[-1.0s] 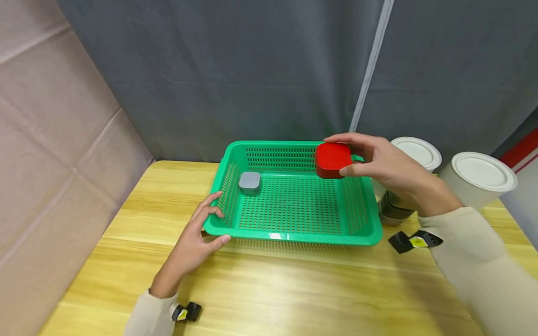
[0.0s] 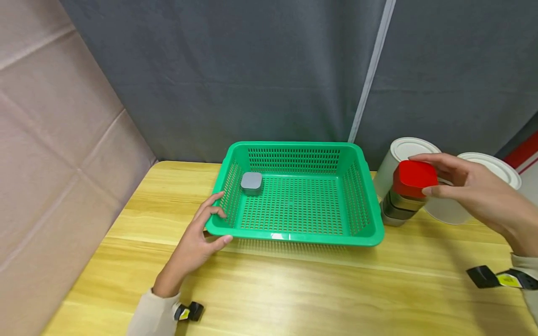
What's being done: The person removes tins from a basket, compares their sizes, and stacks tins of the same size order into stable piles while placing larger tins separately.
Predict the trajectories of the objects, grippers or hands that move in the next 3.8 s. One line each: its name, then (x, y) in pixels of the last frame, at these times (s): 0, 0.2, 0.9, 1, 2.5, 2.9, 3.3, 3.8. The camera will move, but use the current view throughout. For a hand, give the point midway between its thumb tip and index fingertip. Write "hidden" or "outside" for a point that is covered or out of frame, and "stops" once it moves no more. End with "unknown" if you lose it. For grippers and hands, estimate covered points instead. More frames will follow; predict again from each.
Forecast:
right hand: (420, 175) (425, 177) (428, 178) (428, 178) (436, 162) (418, 155) (376, 152) (325, 147)

